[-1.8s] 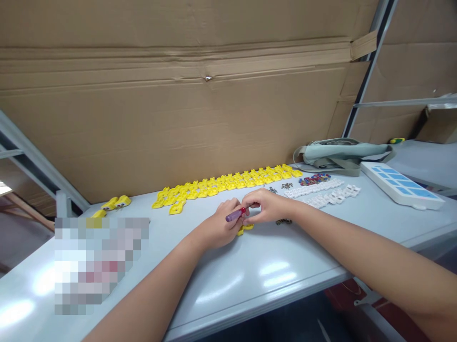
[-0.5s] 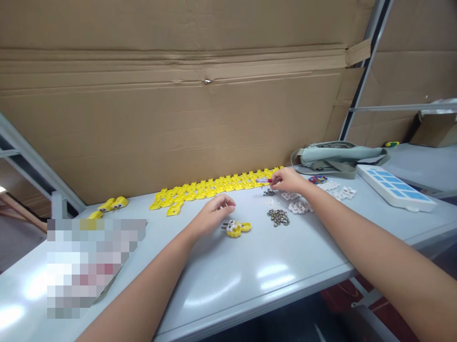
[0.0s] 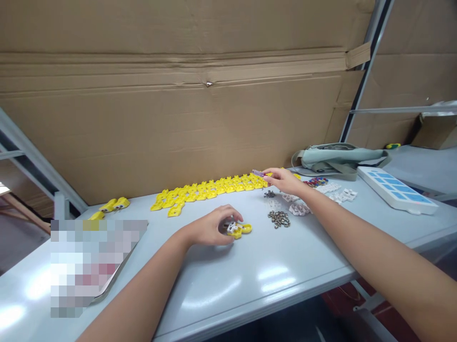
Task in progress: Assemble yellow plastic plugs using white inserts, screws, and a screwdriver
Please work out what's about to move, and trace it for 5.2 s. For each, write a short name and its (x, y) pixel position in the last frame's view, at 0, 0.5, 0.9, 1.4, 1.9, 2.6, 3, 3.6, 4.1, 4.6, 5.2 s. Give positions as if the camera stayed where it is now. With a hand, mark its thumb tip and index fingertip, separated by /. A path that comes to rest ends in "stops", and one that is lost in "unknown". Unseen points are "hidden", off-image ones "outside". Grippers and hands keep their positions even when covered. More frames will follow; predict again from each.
purple and red screwdriver: (266, 176) (245, 192) (244, 194) (243, 197) (243, 204) (245, 199) (244, 198) (243, 198) (245, 198) (242, 197) (243, 203)
left hand: (232, 239)/(242, 224) (243, 236)/(247, 230) stops
right hand: (264, 179)/(262, 178) (242, 196)/(240, 171) (241, 198)/(239, 176) (241, 202)/(239, 181) (237, 197)/(247, 194) (239, 195)/(247, 194) (244, 186)/(235, 194) (243, 187)/(242, 196) (241, 201)/(245, 199) (240, 202)/(240, 201) (240, 216)/(243, 216)

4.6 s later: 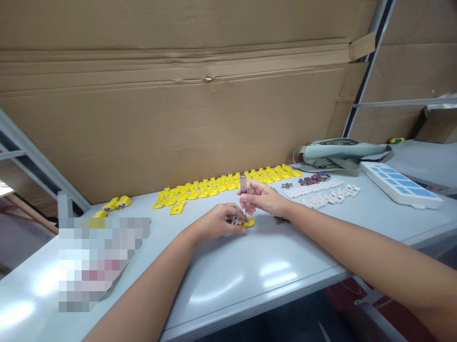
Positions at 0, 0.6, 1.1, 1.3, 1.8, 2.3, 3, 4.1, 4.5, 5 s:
purple and red screwdriver: (244, 194) (245, 199) (238, 194) (240, 195) (245, 187) (250, 192) (244, 195) (275, 184) (274, 180) (271, 174)
metal plug pins with red and blue terminals: hidden hidden hidden hidden hidden hidden (229, 226) (229, 226) (229, 226) (228, 215)
left hand: (248, 233)/(249, 226) (247, 232)/(251, 224) (247, 233)/(250, 224) (248, 232)/(251, 224) (251, 223)/(251, 227) (246, 206)/(244, 214) (241, 207)/(240, 210) (234, 203)/(233, 204) (239, 209)/(239, 208) (265, 198)/(266, 198)
right hand: (242, 199)/(242, 198) (242, 213)/(245, 213) (241, 207)/(241, 217) (243, 210)/(238, 214) (245, 198)/(242, 203) (244, 205)/(248, 206) (241, 203)/(247, 208) (277, 187)/(275, 187) (273, 185)/(273, 183) (269, 179)/(265, 177)

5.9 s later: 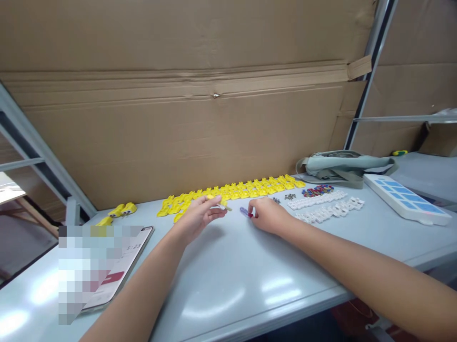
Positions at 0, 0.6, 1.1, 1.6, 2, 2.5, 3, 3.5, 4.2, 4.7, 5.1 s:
yellow plug shell: (221, 202) (232, 217) (243, 218) (239, 221) (240, 218) (224, 227) (174, 242) (172, 235) (174, 234) stops
white plug insert: (222, 207) (240, 213) (246, 212) (244, 216) (245, 212) (249, 211) (250, 214) (250, 215) (252, 214) (250, 206) (244, 203)
metal plug pins with red and blue terminals: (228, 208) hidden hidden hidden hidden hidden hidden hidden hidden hidden (238, 203)
left hand: (221, 199)/(219, 203) (236, 208)/(243, 212) (244, 204)/(244, 222) (244, 208)/(243, 224) (239, 205)/(238, 221) (230, 215)/(219, 229) (185, 236)/(179, 230) (187, 228)/(176, 224) (179, 224)/(187, 223) (243, 200)/(241, 204) (249, 210)/(247, 200)
right hand: (257, 218)/(250, 216) (238, 220)/(251, 221) (247, 217)/(260, 217) (244, 221)/(256, 220) (240, 219)/(252, 221) (241, 218)/(255, 219) (243, 221)/(258, 221) (244, 224)/(259, 222) (246, 222)/(262, 220) (242, 218)/(255, 217) (247, 210)/(251, 208)

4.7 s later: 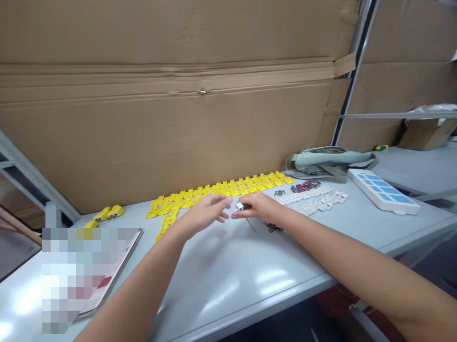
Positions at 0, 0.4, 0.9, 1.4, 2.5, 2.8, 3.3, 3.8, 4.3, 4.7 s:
metal plug pins with red and blue terminals: hidden (227, 203) (229, 201) hidden (235, 201) (237, 203) (237, 205) (238, 206) hidden hidden
left hand: (231, 200)/(231, 204) (238, 210)/(236, 200) (240, 209)/(232, 197) (240, 206)/(230, 197) (237, 205)/(236, 205) (241, 206)/(241, 208) (244, 210)/(244, 210) (245, 212)/(247, 212) (241, 212)/(246, 216) (237, 215)/(241, 213)
right hand: (232, 218)/(245, 216) (237, 210)/(241, 208) (240, 208)/(234, 202) (241, 210)/(237, 206) (241, 211)/(234, 202) (240, 211)/(238, 205) (241, 214)/(242, 216) (242, 215)/(240, 214) (244, 215)/(234, 210) (240, 212)/(237, 211)

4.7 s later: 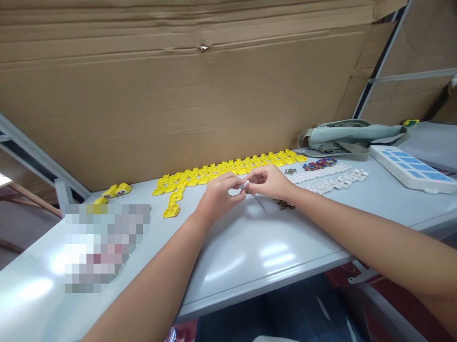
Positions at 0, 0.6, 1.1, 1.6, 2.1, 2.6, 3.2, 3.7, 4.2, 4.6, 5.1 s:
purple and red screwdriver: (252, 194) (252, 192) (252, 193) (245, 200) (253, 190) (257, 191) (257, 194) (254, 196) (252, 194) (252, 192) (252, 191)
white plug insert: (246, 184) (252, 193) (253, 186) (245, 181) (244, 182) (248, 185) (247, 189) (247, 185) (246, 185) (246, 183) (245, 175)
metal plug pins with red and blue terminals: hidden hidden (252, 191) hidden hidden hidden hidden hidden hidden hidden (240, 172)
left hand: (244, 191)/(249, 189) (250, 202)/(251, 208) (248, 194)/(252, 190) (249, 182)/(248, 197) (252, 187)/(246, 196) (257, 193)/(252, 200) (253, 196)/(245, 201) (254, 194)/(249, 186) (251, 191)/(249, 193) (243, 190)/(250, 187) (238, 182)/(235, 175)
right hand: (248, 188)/(245, 188) (253, 201)/(253, 196) (258, 193)/(255, 188) (249, 192)/(241, 179) (246, 195)/(247, 190) (250, 198)/(247, 188) (255, 201)/(248, 190) (249, 192)/(251, 187) (250, 195)/(250, 189) (250, 191)/(253, 186) (247, 180)/(254, 178)

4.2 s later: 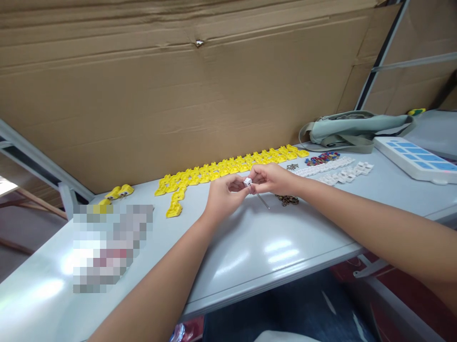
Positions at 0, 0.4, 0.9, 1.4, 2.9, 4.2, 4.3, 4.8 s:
white plug insert: (248, 181) (247, 180) (246, 172) (248, 173) (253, 183) (233, 177) (239, 180) (324, 140)
metal plug pins with red and blue terminals: hidden hidden (240, 169) (243, 171) (250, 181) (242, 202) stops
left hand: (253, 187)/(251, 189) (244, 187)/(251, 184) (239, 179)/(236, 172) (250, 175)/(248, 172) (257, 186)/(261, 191) (235, 176)/(234, 172) (239, 178)/(240, 174) (242, 194)/(238, 186)
right hand: (252, 191)/(252, 186) (252, 188)/(254, 182) (248, 176)/(256, 175) (250, 181)/(253, 169) (259, 190)/(256, 184) (244, 192)/(236, 174) (245, 186)/(235, 177) (321, 143)/(324, 144)

